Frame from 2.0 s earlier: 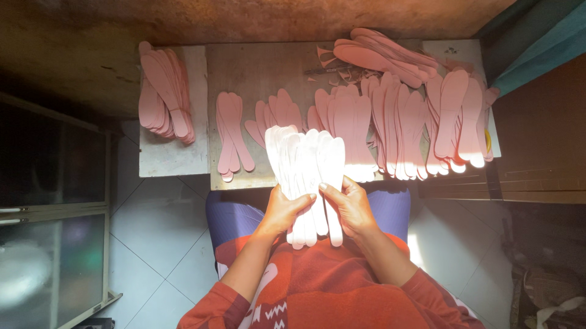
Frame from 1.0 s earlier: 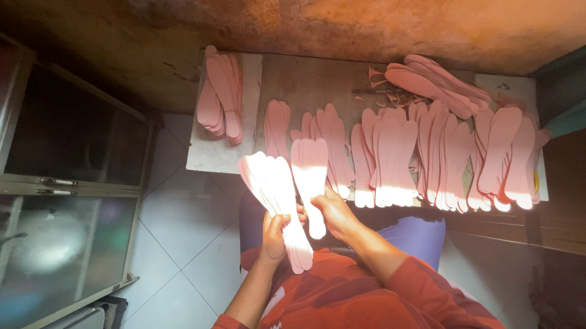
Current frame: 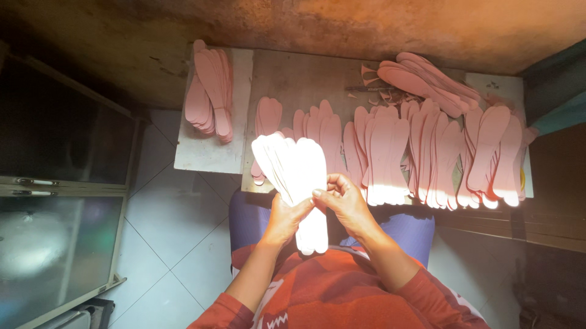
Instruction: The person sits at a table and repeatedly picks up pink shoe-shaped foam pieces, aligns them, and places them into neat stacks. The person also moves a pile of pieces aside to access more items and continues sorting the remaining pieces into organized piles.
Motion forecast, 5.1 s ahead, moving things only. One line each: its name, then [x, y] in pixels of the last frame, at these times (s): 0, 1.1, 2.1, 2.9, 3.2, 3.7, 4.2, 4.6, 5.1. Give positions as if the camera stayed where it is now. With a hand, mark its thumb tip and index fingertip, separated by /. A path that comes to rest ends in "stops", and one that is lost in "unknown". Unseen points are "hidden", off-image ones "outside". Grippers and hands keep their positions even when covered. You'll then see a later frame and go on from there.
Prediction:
large bunch of pink foam insoles: [299, 185] [304, 184] [274, 185] [327, 200] [302, 182] [271, 172] [266, 173] [300, 175] [297, 179]
pink foam insole: hidden [341, 209] [268, 131] hidden hidden hidden hidden hidden hidden
pink foam insole: hidden hidden hidden [362, 200] [381, 192] [323, 218] [331, 157] hidden hidden
left hand: [312, 200]/[310, 185] [317, 201]/[317, 190] [287, 202]/[285, 186] [333, 217]/[334, 200] [316, 201]/[315, 189] [292, 178]/[288, 171] [287, 185]/[283, 182] [301, 184]/[306, 177] [312, 191]/[312, 182]
right hand: [318, 191]/[320, 181] [337, 210]/[331, 204] [288, 188]/[291, 176] [360, 196]/[355, 191] [387, 188]/[381, 183] [324, 219]/[319, 213] [334, 153]/[339, 140] [319, 209]/[321, 195] [337, 204]/[333, 195]

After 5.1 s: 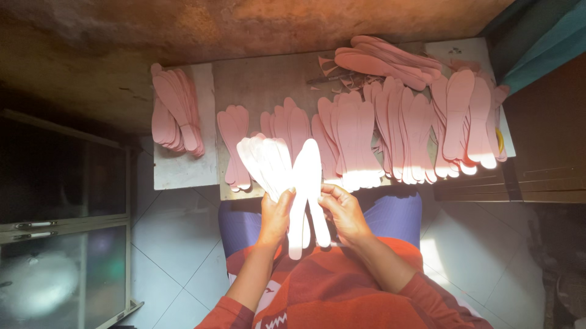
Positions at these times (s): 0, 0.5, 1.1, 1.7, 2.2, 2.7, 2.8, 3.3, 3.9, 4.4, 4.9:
large bunch of pink foam insoles: [277, 181] [203, 195] [273, 179] [300, 191] [279, 182] [288, 187] [288, 186] [287, 190] [267, 187] [254, 195] [293, 183]
pink foam insole: [314, 194] [273, 164] hidden hidden hidden hidden hidden hidden hidden hidden hidden
pink foam insole: hidden hidden [306, 183] [333, 205] [315, 195] hidden hidden hidden hidden hidden hidden
small bunch of pink foam insoles: hidden hidden hidden hidden hidden [321, 191] [321, 190] [329, 190] [334, 183] [301, 142] hidden
left hand: [292, 190]/[292, 181] [217, 191]/[216, 186] [271, 182]/[283, 179] [305, 203]/[311, 196] [283, 195]/[293, 185] [295, 192]/[295, 183] [292, 197]/[294, 186] [299, 205]/[296, 189] [278, 195]/[282, 186] [266, 202]/[270, 191] [295, 189]/[298, 179]
right hand: [318, 198]/[314, 190] [268, 167]/[271, 151] [308, 186]/[304, 181] [319, 232]/[298, 221] [327, 197]/[323, 191] [312, 197]/[313, 183] [313, 196]/[314, 183] [324, 190]/[321, 178] [326, 178]/[326, 172] [293, 160]/[312, 125] [313, 174]/[315, 169]

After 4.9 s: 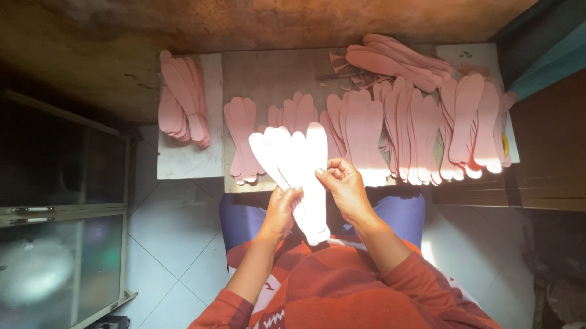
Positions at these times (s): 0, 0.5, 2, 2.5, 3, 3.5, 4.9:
large bunch of pink foam insoles: [298, 178] [302, 180] [295, 178] [269, 181] [293, 180] [290, 180] [297, 196]
pair of pink foam insoles: hidden hidden [319, 188] [311, 153] [309, 122] hidden hidden
left hand: [300, 184]/[302, 175] [311, 184]/[307, 171] [305, 189]/[303, 178] [272, 190]/[283, 181] [303, 190]/[301, 180] [302, 186]/[298, 177] [299, 196]/[308, 198]
right hand: [318, 171]/[321, 166] [345, 179]/[331, 172] [314, 197]/[315, 182] [311, 165]/[322, 146] [314, 196]/[318, 182] [318, 198]/[315, 196] [309, 197]/[296, 181]

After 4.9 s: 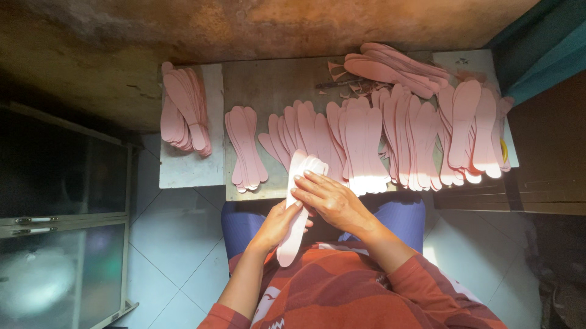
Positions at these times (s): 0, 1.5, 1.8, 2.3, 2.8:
large bunch of pink foam insoles: [298, 203] [298, 197] [289, 190] [293, 192] [287, 190]
pink foam insole: hidden [321, 238] [357, 185] hidden hidden
pink foam insole: hidden hidden hidden [312, 193] [332, 187]
left hand: [299, 203]/[309, 204] [308, 206]/[313, 196] [299, 196]/[297, 190] [300, 195]/[303, 187] [308, 199]/[307, 187]
right hand: [310, 204]/[296, 188] [333, 212]/[338, 208] [336, 194]/[351, 186] [320, 209]/[321, 198] [330, 203]/[334, 198]

